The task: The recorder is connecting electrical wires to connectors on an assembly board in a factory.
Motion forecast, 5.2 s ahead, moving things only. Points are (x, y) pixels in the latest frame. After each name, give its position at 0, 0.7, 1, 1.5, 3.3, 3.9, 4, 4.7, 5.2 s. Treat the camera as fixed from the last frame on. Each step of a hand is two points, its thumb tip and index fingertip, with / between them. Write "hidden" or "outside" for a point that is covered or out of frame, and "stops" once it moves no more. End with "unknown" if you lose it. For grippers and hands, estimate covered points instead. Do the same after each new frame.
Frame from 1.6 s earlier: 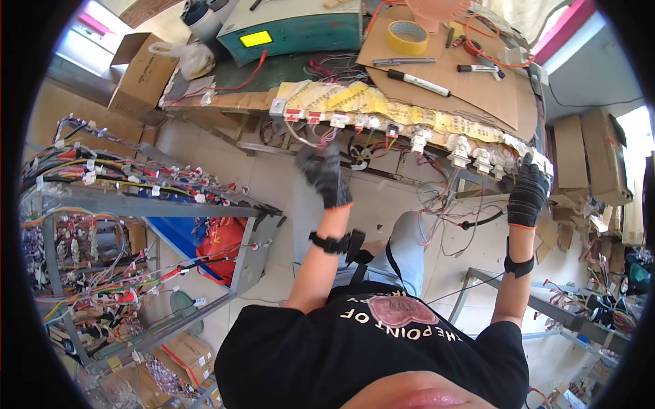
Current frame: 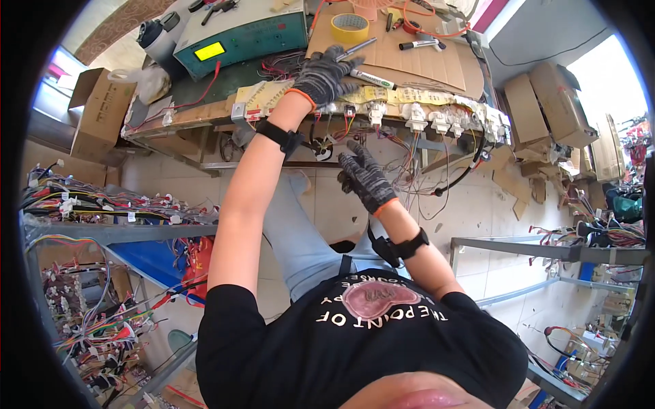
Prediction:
multicolored wire harness: (409, 174) (334, 277) (322, 245) (377, 245) (593, 351) hidden hidden hidden hidden
left hand: (355, 75)/(352, 58) (327, 286)/(322, 266) (261, 261)/(257, 256) (363, 238)/(367, 216) unknown
right hand: (342, 151)/(336, 145) (329, 274)/(309, 248) (476, 112)/(481, 108) (490, 155)/(484, 138) outside (560, 147)/(573, 137) (495, 99)/(503, 82) (403, 157)/(395, 148) (271, 275)/(262, 296)

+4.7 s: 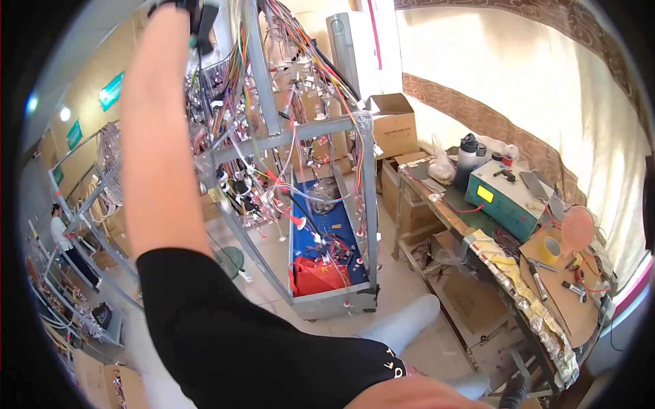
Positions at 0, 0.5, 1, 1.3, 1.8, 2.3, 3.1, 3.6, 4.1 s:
multicolored wire harness: (237, 72) (388, 317) (443, 360) (432, 371) (406, 398) (394, 379) (408, 306) (411, 299) (425, 310)
left hand: (282, 31)/(283, 26) (372, 351)/(379, 337) (431, 356)/(433, 349) (424, 350)/(428, 348) (378, 326)/(379, 325) (386, 309)/(387, 310) (404, 288)/(406, 282) (405, 292)/(408, 287) (425, 301)/(429, 293)
right hand: (500, 358)/(502, 349) (411, 303)/(389, 304) (511, 390)/(515, 377) outside unknown

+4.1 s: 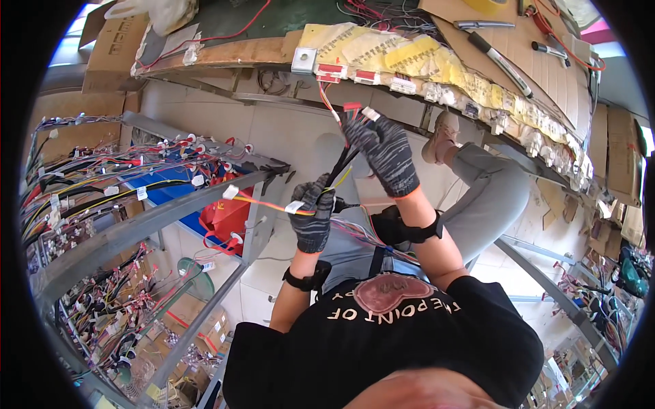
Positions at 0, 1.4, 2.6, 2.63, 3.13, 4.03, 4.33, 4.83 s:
multicolored wire harness: (348, 225) (353, 208) (359, 212) (359, 211) (361, 212) (390, 212) (393, 202) (401, 197)
left hand: (332, 192)/(326, 177) (342, 176)/(342, 166) (346, 169)/(347, 157) (348, 168)/(349, 156) (344, 163)/(347, 153) (376, 158)/(379, 148) (354, 150)/(362, 141) (327, 171)/(342, 181)
right hand: (349, 136)/(343, 127) (360, 103)/(360, 100) (359, 90)/(358, 91) (360, 91)/(359, 91) (399, 108)/(394, 100) (411, 118)/(402, 117) (409, 110)/(407, 109) (419, 108)/(417, 107)

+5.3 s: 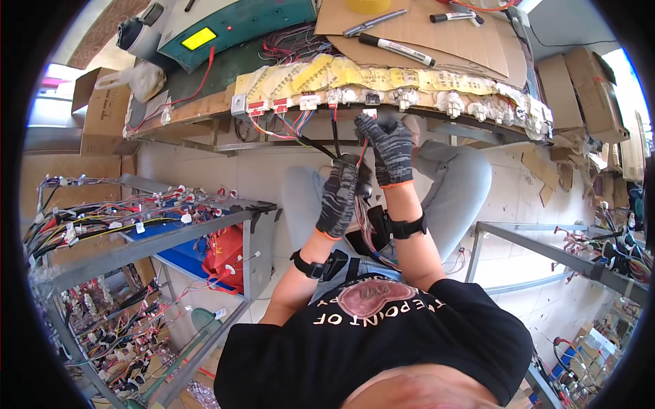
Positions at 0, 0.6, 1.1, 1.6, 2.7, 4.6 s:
multicolored wire harness: (362, 204) (356, 167) (346, 147) (339, 154) (362, 207) (405, 216)
left hand: (352, 172)/(358, 165) outside outside outside (395, 261)/(394, 233) (420, 224)/(418, 216)
right hand: (361, 119)/(363, 120) (361, 111)/(364, 119) (354, 115)/(357, 129) (351, 115)/(351, 123) (393, 165)/(387, 161) (392, 240)/(387, 229)

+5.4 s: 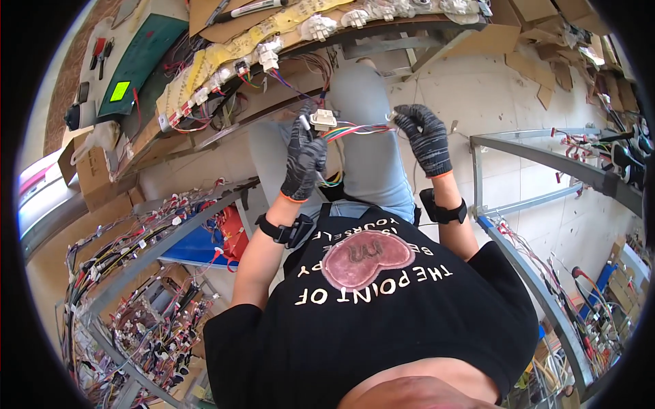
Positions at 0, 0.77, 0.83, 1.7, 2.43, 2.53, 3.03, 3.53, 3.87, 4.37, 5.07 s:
multicolored wire harness: (330, 143) (343, 111) (343, 110) (368, 80) (321, 110) (321, 107) (307, 102) (318, 91) (373, 115) (393, 110) (395, 147)
left hand: (325, 138)/(314, 109) (329, 68)/(330, 65) (327, 66)/(328, 66) (356, 70)/(334, 46) (394, 108)/(384, 120) (392, 100)/(385, 112) (384, 96)/(389, 87) (384, 99)/(385, 85) (480, 106)/(453, 98) (502, 91)/(508, 101) (499, 134)/(486, 138)
right hand: (399, 118)/(401, 111) (378, 54)/(382, 42) (381, 50)/(380, 41) (432, 96)/(423, 90) (409, 96)/(412, 91) (415, 93)/(426, 85) (391, 38)/(397, 31) (451, 75)/(424, 68) (414, 108)/(408, 103) (403, 103)/(398, 92) (341, 203)/(330, 197)

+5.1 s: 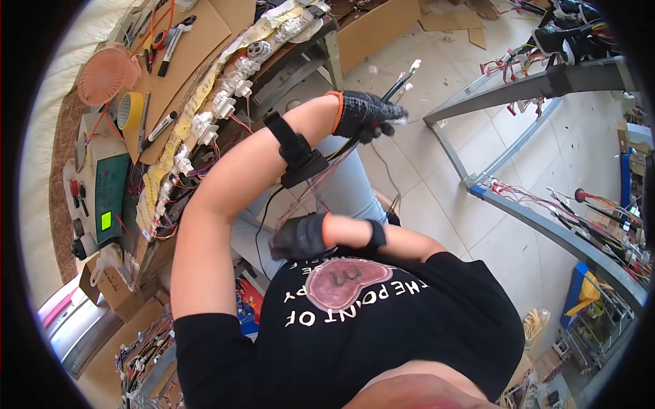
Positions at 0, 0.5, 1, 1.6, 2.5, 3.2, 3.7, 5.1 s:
multicolored wire harness: (312, 184) (278, 145) (270, 144) (263, 137) stops
left hand: (407, 114)/(403, 125) (395, 141)/(384, 136) (351, 127)/(367, 131) (308, 119)/(334, 114) (319, 101)/(333, 99) (320, 112)/(344, 118) (324, 96)/(344, 106) (328, 132)/(322, 120)
right hand: (295, 251)/(286, 249) (390, 66)/(385, 68) (359, 24)/(351, 25) (339, 22)/(335, 29) (317, 49)/(312, 54) (318, 39)/(313, 51) (305, 55)/(300, 65) (320, 37)/(317, 44)

